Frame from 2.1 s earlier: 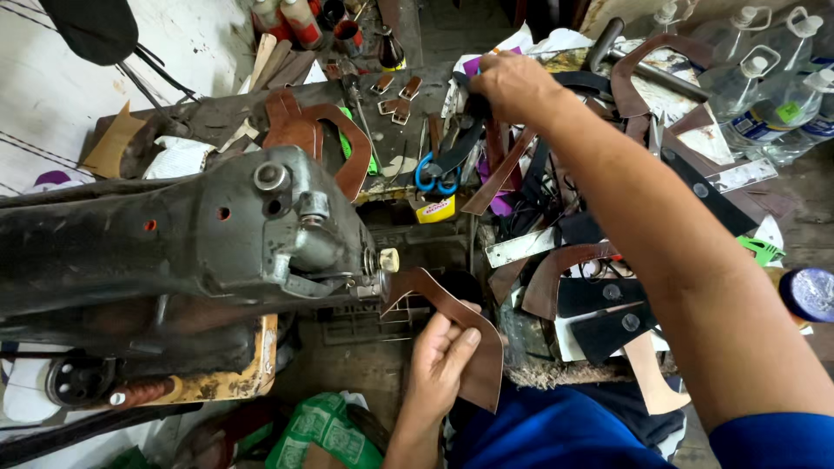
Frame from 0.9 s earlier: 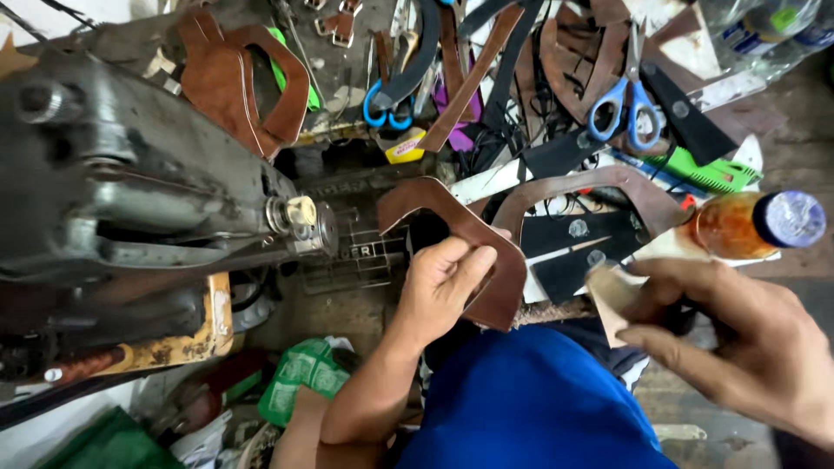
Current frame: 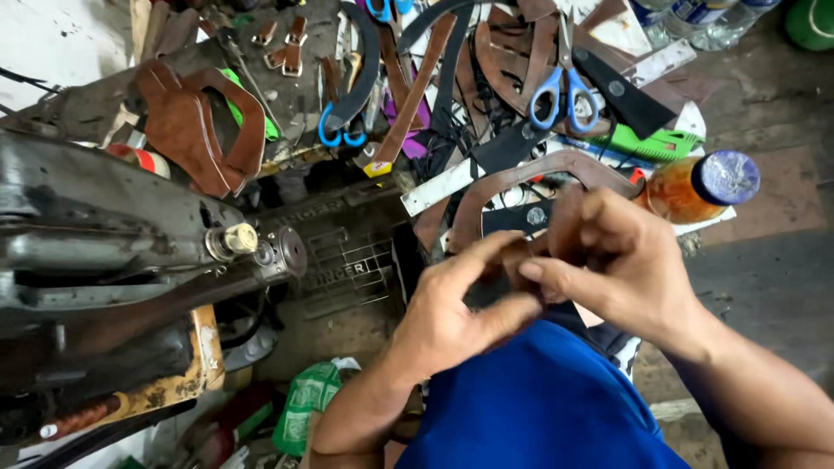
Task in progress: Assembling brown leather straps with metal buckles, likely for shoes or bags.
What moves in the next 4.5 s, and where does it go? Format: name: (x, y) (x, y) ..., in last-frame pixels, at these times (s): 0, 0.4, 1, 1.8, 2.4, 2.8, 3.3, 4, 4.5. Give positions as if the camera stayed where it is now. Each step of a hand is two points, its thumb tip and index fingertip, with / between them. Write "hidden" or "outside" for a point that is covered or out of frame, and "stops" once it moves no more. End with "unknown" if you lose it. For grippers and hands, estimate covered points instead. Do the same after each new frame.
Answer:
brown arch-shaped leather piece: (515, 261) (469, 262) (489, 253) (493, 238) (480, 232) (475, 228) (470, 225) stops
narrow curved brown leather strap: (566, 221) (544, 214) (541, 217) (554, 228) (622, 177) (618, 159) (616, 161) (604, 157) (599, 157)
left hand: (535, 301)/(523, 236) (455, 246)/(445, 208) (470, 232)/(477, 202) (501, 258)/(498, 240) (488, 247)/(493, 218) (485, 247)/(490, 223) (484, 244)/(489, 222) (484, 244)/(488, 216) (483, 244)/(487, 215)
right hand: (528, 269)/(589, 257) (519, 271)/(554, 251) (517, 262)/(556, 250) (530, 279)/(571, 257) (523, 277)/(529, 249) (512, 258)/(520, 246) (510, 254)/(519, 245) (506, 247)/(515, 242) (503, 244)/(516, 235)

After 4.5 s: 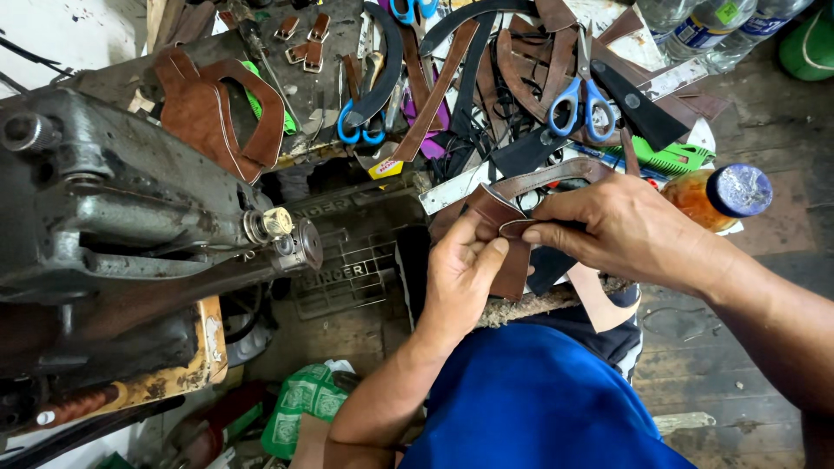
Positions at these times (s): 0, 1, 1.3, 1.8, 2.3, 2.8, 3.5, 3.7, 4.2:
brown arch-shaped leather piece: (495, 216) (497, 217) (493, 216) (488, 221) (484, 240) (423, 263) (426, 282) (449, 279) (449, 242)
narrow curved brown leather strap: (629, 159) (616, 167) (617, 169) (606, 174) (583, 186) (577, 238) (540, 191) (567, 172) (540, 163)
left hand: (507, 240)/(511, 213) (507, 240)/(511, 213) (506, 241)/(506, 229) (521, 239)/(508, 234) (508, 256)/(506, 238) (444, 283)/(434, 259) (448, 288)/(443, 275) (471, 289)/(467, 273) (467, 257)/(460, 224)
right hand: (530, 240)/(540, 233) (530, 232)/(548, 238) (528, 230)/(548, 238) (528, 226)/(530, 222) (515, 257)/(512, 243) (625, 176)/(644, 131) (529, 264)/(533, 238) (476, 284)/(473, 265) (471, 246)/(474, 231)

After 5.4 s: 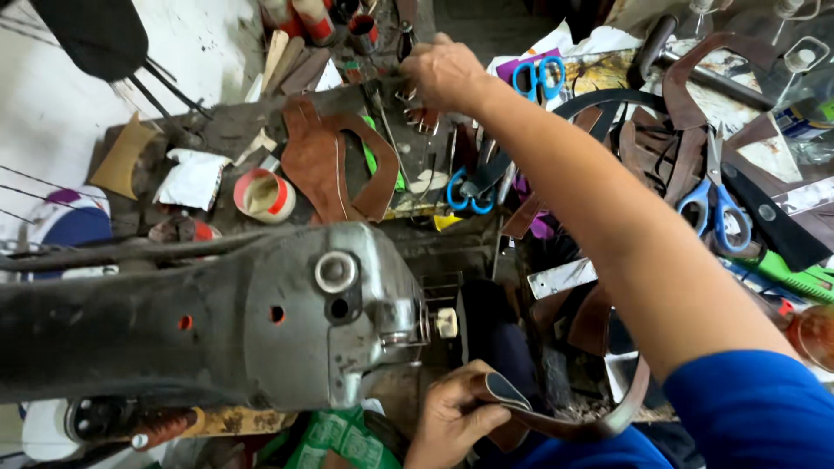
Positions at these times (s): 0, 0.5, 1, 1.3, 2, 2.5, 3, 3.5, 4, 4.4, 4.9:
brown arch-shaped leather piece: (502, 393) (500, 384) (559, 332) (596, 348) (619, 329) (609, 314) (601, 310) (583, 287) (594, 289) (587, 289) (585, 286)
narrow curved brown leather strap: (623, 412) (614, 420) (628, 292) (676, 315) hidden hidden hidden (650, 305) hidden hidden hidden
metal buckle with brown leather tab: (408, 91) (400, 72) (540, 164) outside (737, 358) (712, 346) (714, 352) (735, 397) (669, 376) (656, 369) (649, 362)
left hand: (512, 406)/(509, 404) (513, 400)/(513, 387) (560, 362)/(596, 370) (603, 393)/(630, 398) (575, 377)/(605, 355) (587, 357)/(583, 341) (591, 351)/(578, 333) (581, 340)/(569, 301) (593, 345)/(581, 308) (587, 345)/(575, 308) (586, 342)/(575, 307)
right hand: (418, 91)/(408, 81) (427, 75)/(416, 70) outside/(787, 163) (769, 403)/(755, 290) (657, 356)/(673, 301) (636, 336)/(660, 286) (632, 335)/(655, 291) (724, 367)/(712, 328) (649, 361)/(641, 330) (639, 352)/(642, 327) (621, 338)/(628, 310)

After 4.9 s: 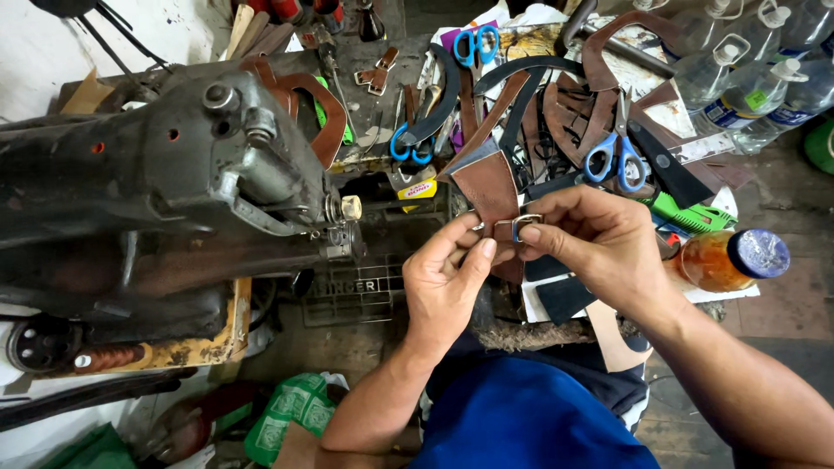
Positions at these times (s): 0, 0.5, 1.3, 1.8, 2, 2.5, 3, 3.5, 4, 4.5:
brown arch-shaped leather piece: (491, 195) (487, 199) (476, 205) (473, 202) (464, 207) (462, 199) (490, 214) (538, 239) (610, 184) (704, 182)
metal buckle with brown leather tab: (520, 228) (515, 224) (514, 230) (509, 227) (502, 230) (500, 224) (523, 241) (566, 236) (631, 229) (739, 218)
left hand: (492, 245)/(484, 216) (490, 246)/(481, 219) (484, 250)/(476, 227) (490, 249)/(479, 222) (487, 247)/(470, 222) (488, 230)/(476, 207) (510, 245)/(500, 221) (518, 259)/(524, 255) (545, 271)/(543, 233) (638, 273)/(600, 254)
right hand: (518, 236)/(524, 212) (515, 238)/(528, 205) (522, 238)/(554, 175) (516, 239)/(537, 172) (512, 241)/(528, 176) (575, 210)/(583, 183) (524, 257)/(525, 220) (525, 273)/(513, 256) (635, 195)/(602, 157) (762, 153)/(731, 109)

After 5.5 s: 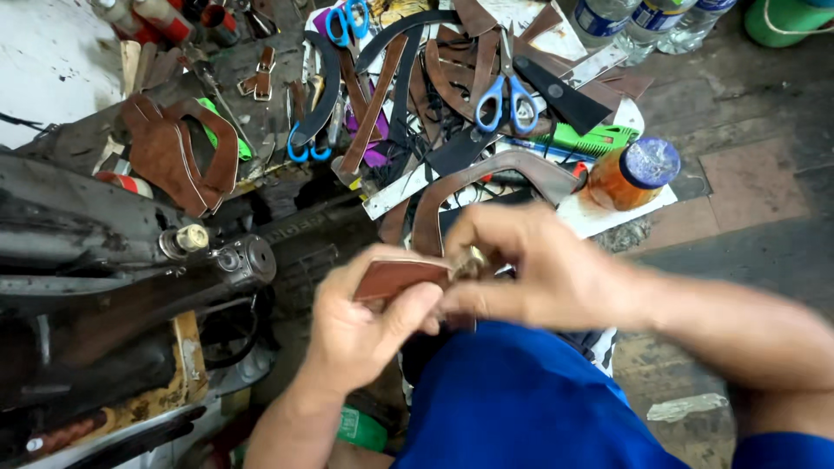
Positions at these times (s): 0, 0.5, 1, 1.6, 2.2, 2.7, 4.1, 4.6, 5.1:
brown arch-shaped leather piece: (397, 280) (449, 271) (493, 266) (498, 237) (499, 237) (492, 239) (499, 229) (499, 229) hidden
narrow curved brown leather strap: hidden (638, 259) (655, 95) (561, 116) (578, 132) stops
metal buckle with brown leather tab: (467, 263) (404, 253) (449, 284) (448, 265) (449, 261) (447, 257) (445, 245) stops
brown arch-shaped leather piece: (474, 16) (474, 16) (474, 16) (474, 16) (474, 16) (474, 16) (548, 83) (511, 268) (553, 227)
left hand: (435, 297)/(435, 266) (397, 275)/(393, 263) (467, 303)/(448, 259) (462, 288)/(446, 241) (467, 283)/(441, 239) (460, 276)/(439, 243) (390, 181)/(411, 142) (433, 280)/(454, 260) (506, 249)/(521, 221)
right hand: (445, 309)/(452, 272) (562, 305)/(531, 307) (584, 241)/(607, 240) (544, 224)/(553, 215) (494, 178)/(496, 156) (479, 171)/(486, 161) (508, 168)/(515, 169) (561, 281)/(570, 243) (614, 251)/(604, 233)

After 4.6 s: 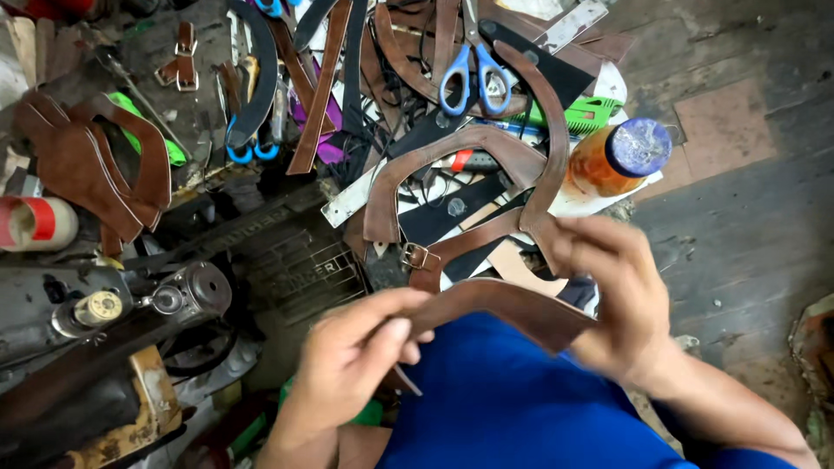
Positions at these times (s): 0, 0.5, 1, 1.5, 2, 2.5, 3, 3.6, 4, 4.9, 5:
brown arch-shaped leather piece: (489, 296) (533, 229) (525, 217) (526, 218) (494, 233) stops
left hand: (401, 318)/(424, 291) (483, 264)/(496, 231) (482, 245)/(488, 229) (493, 243)/(494, 232) (455, 289)/(427, 280) (437, 280)/(425, 277) (436, 267)/(429, 267) (447, 271)/(427, 263) (440, 288)/(409, 274) (367, 308)/(374, 300) (368, 306)/(376, 299)
right hand: (545, 310)/(553, 262) (598, 252)/(587, 231) (563, 245)/(577, 226) (547, 247)/(570, 233) (544, 241)/(567, 238) (545, 241)/(566, 236) (541, 240)/(566, 229) (544, 241)/(572, 229) (555, 252)/(593, 229) (415, 37)/(416, 22) (424, 47)/(430, 34)

